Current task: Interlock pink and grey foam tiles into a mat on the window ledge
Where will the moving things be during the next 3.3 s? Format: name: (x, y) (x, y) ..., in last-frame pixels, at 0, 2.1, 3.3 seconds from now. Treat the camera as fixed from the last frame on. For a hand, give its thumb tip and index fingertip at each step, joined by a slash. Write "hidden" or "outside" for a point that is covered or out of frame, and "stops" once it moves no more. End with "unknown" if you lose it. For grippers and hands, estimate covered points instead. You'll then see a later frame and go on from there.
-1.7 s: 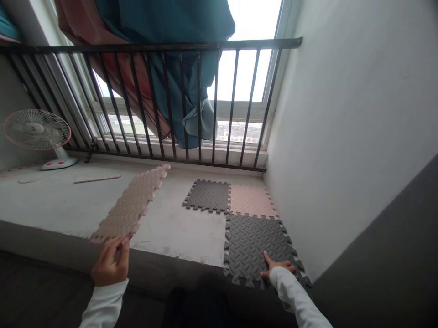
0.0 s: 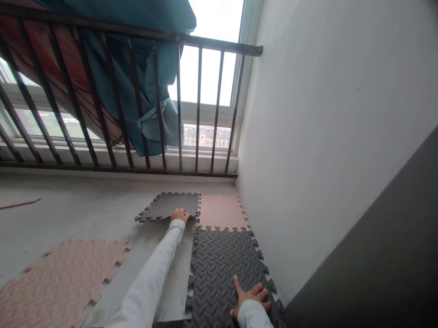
grey foam tile: (169, 207) (35, 307) (65, 291)
left hand: (186, 213)/(185, 212) outside unknown

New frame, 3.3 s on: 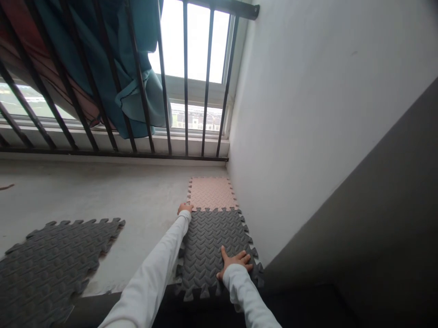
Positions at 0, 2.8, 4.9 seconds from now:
pink foam tile: hidden (17, 285) outside
grey foam tile: (216, 249) (218, 246) outside
right hand: (216, 281)/(226, 248) (216, 251)/(223, 241) outside

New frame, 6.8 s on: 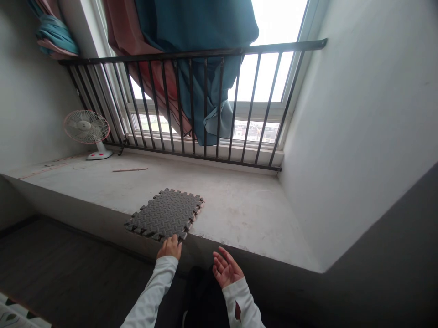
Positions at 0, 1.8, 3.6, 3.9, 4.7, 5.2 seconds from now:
pink foam tile: (166, 214) (166, 214) (168, 213) (168, 214) (226, 229) (225, 226)
grey foam tile: (166, 213) (269, 242) (276, 232) stops
left hand: (178, 242)/(176, 239) (246, 267)/(238, 249) (184, 243)/(182, 238) (178, 240)/(178, 237) (261, 266)/(262, 256) (258, 260)/(260, 249)

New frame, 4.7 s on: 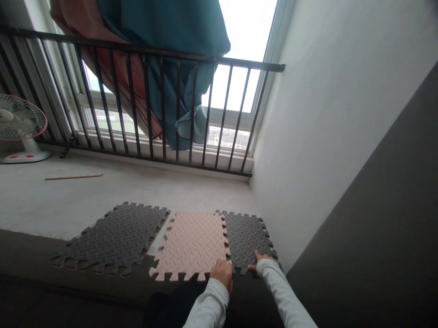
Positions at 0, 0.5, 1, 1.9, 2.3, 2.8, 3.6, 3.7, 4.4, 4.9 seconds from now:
pink foam tile: (192, 243) (192, 240) (185, 232) (183, 233) stops
left hand: (229, 280)/(231, 268) (226, 273)/(229, 260) (212, 262)/(216, 257) (215, 262)/(214, 255) (219, 254)/(213, 242) (217, 244)/(214, 233) (222, 227)/(218, 219) (222, 227)/(218, 219) (223, 223)/(220, 213) (121, 253)/(112, 251)

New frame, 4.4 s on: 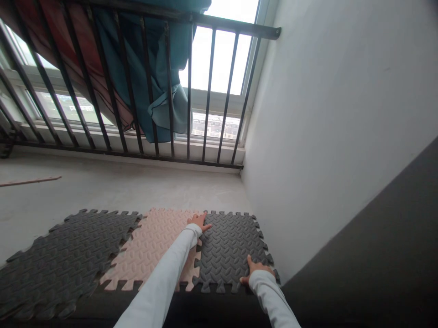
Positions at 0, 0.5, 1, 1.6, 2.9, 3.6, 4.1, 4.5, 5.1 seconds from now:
grey foam tile: (65, 260) (61, 256) (60, 258) (184, 222) (227, 204) (227, 198) stops
left hand: (211, 226)/(208, 214) (72, 286)/(61, 283) (59, 298)/(61, 284) (204, 239)/(201, 226) unknown
right hand: (242, 283)/(249, 255) (242, 281)/(249, 255) (242, 280)/(249, 254) (242, 279)/(249, 254) (220, 223)/(234, 216) (220, 213)/(234, 208) (220, 214)/(231, 207) (219, 215)/(230, 209) (227, 217)/(236, 211)

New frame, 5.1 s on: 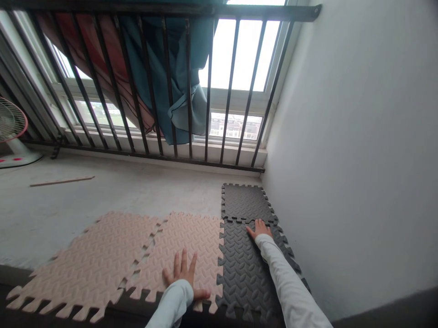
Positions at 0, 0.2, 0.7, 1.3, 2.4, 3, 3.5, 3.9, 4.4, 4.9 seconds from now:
pink foam tile: (91, 261) (91, 261) (91, 261) (91, 261) (91, 261) (91, 261) (91, 261) (96, 259) (97, 259) (97, 241)
left hand: (205, 294)/(195, 254) (206, 294)/(194, 254) (204, 293)/(194, 255) (205, 293)/(194, 254) (206, 295)/(195, 253) (207, 295)/(195, 252) (205, 289)/(197, 254) (95, 300)/(98, 289) (106, 305)/(94, 300) (96, 269)/(96, 266)
right hand: (248, 227)/(257, 220) (249, 226)/(257, 220) (255, 228)/(264, 222) (248, 224)/(255, 219) (220, 227)/(226, 218) (224, 225)/(233, 217) (256, 250)/(264, 234) (260, 263)/(263, 240) unknown

